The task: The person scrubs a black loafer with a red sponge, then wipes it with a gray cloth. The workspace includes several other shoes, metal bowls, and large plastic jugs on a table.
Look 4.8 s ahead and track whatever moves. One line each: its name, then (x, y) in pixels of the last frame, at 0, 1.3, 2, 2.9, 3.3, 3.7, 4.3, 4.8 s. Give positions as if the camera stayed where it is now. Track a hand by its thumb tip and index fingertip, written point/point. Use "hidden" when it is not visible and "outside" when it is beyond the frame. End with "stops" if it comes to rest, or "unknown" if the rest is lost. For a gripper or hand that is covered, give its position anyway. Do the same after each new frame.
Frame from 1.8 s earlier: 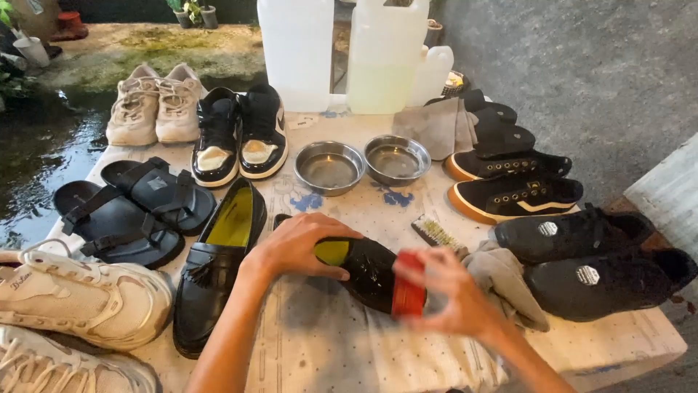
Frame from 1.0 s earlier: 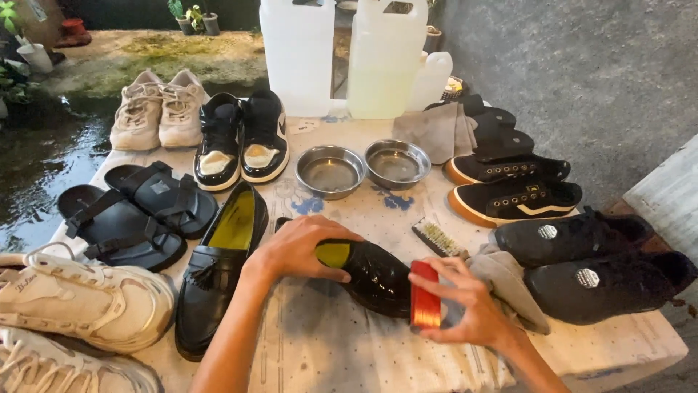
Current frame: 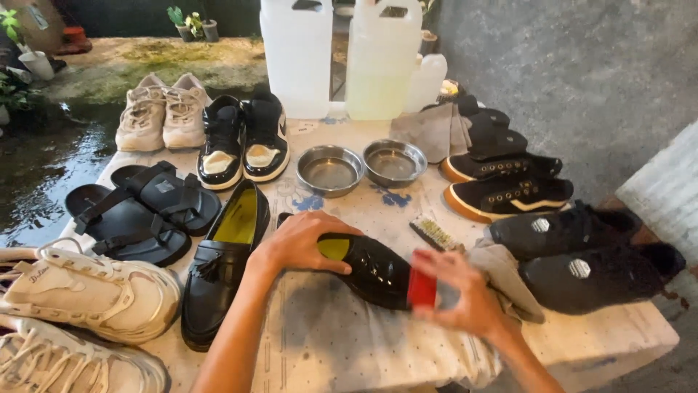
red sponge: (423, 282) (425, 272) (422, 260) (388, 273) (393, 264) (396, 251) (388, 272) (398, 246)
left hand: (351, 272)/(362, 234) (355, 273)/(357, 231) (354, 274)/(358, 230) (354, 269)/(357, 232) (350, 273)/(347, 219) (348, 273)/(345, 222) (348, 272)/(345, 221) (349, 274)/(340, 227)
right hand: (413, 311)/(412, 259) (408, 302)/(419, 259) (405, 289)/(411, 249) (381, 308)/(373, 251) (383, 293)/(383, 235) (381, 278)/(386, 228) (380, 306)/(374, 247) (383, 267)/(393, 229)

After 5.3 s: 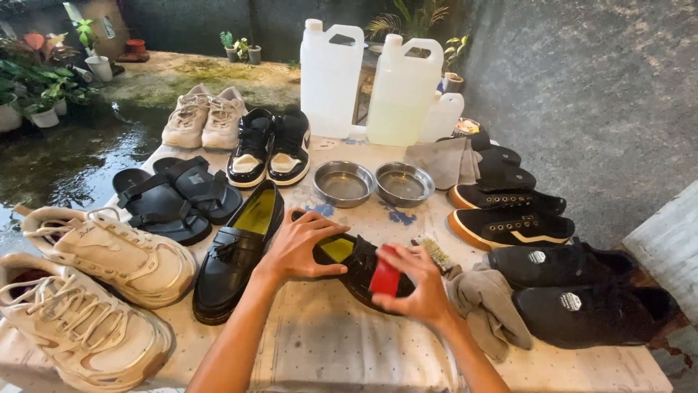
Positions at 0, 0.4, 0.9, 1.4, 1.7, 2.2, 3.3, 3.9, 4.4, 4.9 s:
red sponge: (386, 273) (382, 277) (395, 261) (396, 256) (383, 277) (396, 268) (390, 262) (393, 271) (390, 269) (397, 258)
left hand: (348, 273)/(345, 233) (348, 272)/(344, 233) (351, 270)/(345, 232) (350, 270)/(344, 231) (348, 270)/(345, 231) (347, 274)/(344, 233) (347, 274)/(344, 233) (348, 275)/(346, 232) (361, 281)/(360, 246) (360, 277)/(365, 241)
right hand: (373, 303)/(380, 255) (365, 307)/(374, 256) (375, 281)/(392, 243) (385, 276)/(395, 240) (376, 304)/(382, 257) (389, 288)/(387, 250) (378, 289)/(390, 245) (387, 296)/(389, 254) (383, 296)/(386, 251) (386, 277)/(399, 240)

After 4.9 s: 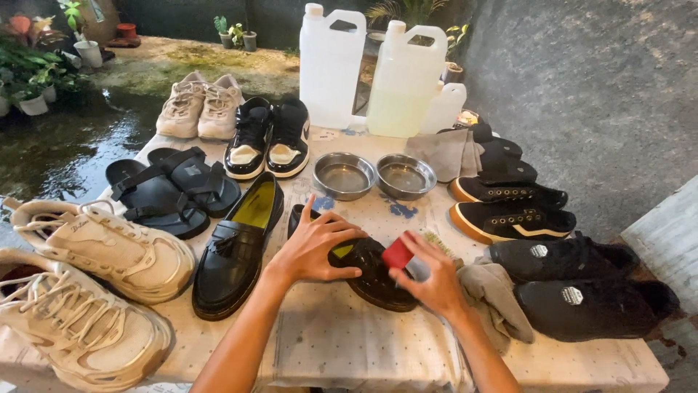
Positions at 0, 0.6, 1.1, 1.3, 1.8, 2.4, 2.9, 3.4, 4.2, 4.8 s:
red sponge: (399, 253) (387, 279) (397, 260) (396, 262) (397, 262) (391, 270) (388, 278) (386, 276) (389, 267) (388, 268)
right hand: (389, 273)/(401, 235) (382, 304)/(385, 255) (388, 282)/(395, 241) (390, 284)/(393, 243) (391, 282)/(396, 242) (385, 295)/(388, 247) (385, 307)/(384, 254) (376, 304)/(380, 256) (377, 290)/(387, 247) (379, 292)/(384, 250)

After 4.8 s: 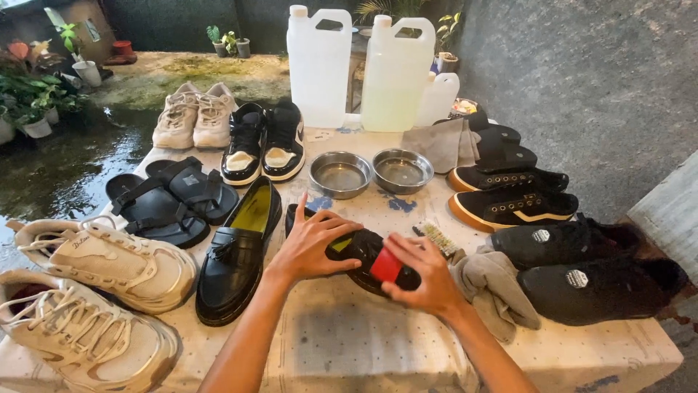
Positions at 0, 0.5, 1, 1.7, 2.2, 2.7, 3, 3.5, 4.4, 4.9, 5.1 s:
red sponge: (387, 263) (385, 267) (396, 248) (386, 228) (388, 241) (396, 240) (365, 240) (382, 218) (375, 238) (372, 248) (377, 224)
right hand: (380, 288)/(383, 245) (380, 296)/(380, 245) (386, 276)/(390, 227) (376, 253)/(381, 209) (383, 263)/(379, 222) (390, 261)/(387, 223) (359, 267)/(359, 221) (370, 238)/(382, 202) (368, 263)/(370, 220) (364, 279)/(364, 228) (366, 242)/(375, 208)

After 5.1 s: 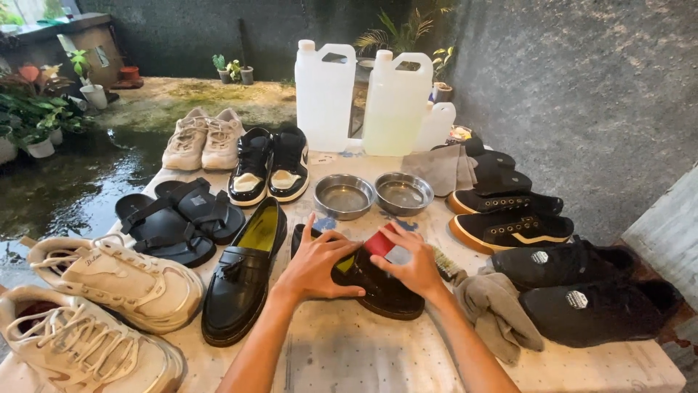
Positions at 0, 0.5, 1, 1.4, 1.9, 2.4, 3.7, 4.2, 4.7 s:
red sponge: (381, 243) (376, 248) (374, 247) (361, 258) (427, 222) (416, 229) (388, 240) (389, 249) (379, 257)
left hand: (366, 294)/(363, 247) (366, 294)/(362, 246) (364, 297)/(360, 249) (358, 299)/(358, 251) (374, 266)/(376, 243) (370, 254)/(369, 246) (360, 248)/(363, 244) (358, 248)/(362, 247) (360, 249)/(361, 250)
right hand: (370, 261)/(379, 228) (366, 267)/(373, 234) (361, 273)/(373, 234) (350, 286)/(357, 247) (418, 228)/(435, 207) (412, 241)/(422, 209) (373, 259)/(389, 220) (380, 269)/(384, 233) (370, 282)/(372, 240)

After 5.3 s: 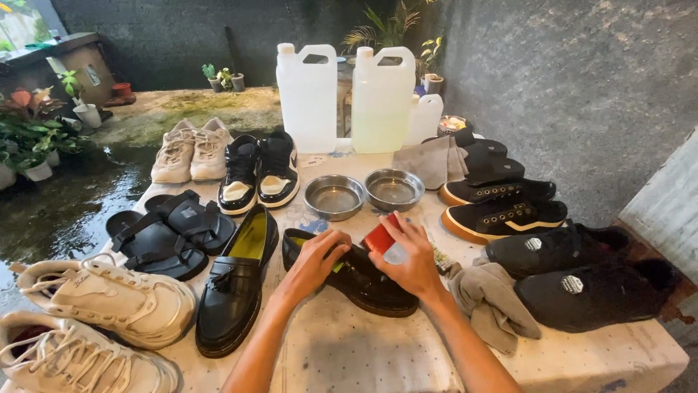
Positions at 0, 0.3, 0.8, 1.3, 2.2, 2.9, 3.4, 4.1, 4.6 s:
red sponge: (381, 237) (378, 236) (376, 238) (367, 246) (374, 236) (362, 249) (370, 236) (364, 245) (363, 248)
right hand: (371, 253)/(383, 219) (362, 255)/(376, 219) (365, 260)/(374, 223) (357, 270)/(364, 231) (362, 254)/(376, 219) (350, 275)/(356, 232) (357, 257)/(372, 221) (351, 271)/(362, 229) (351, 272)/(360, 231)

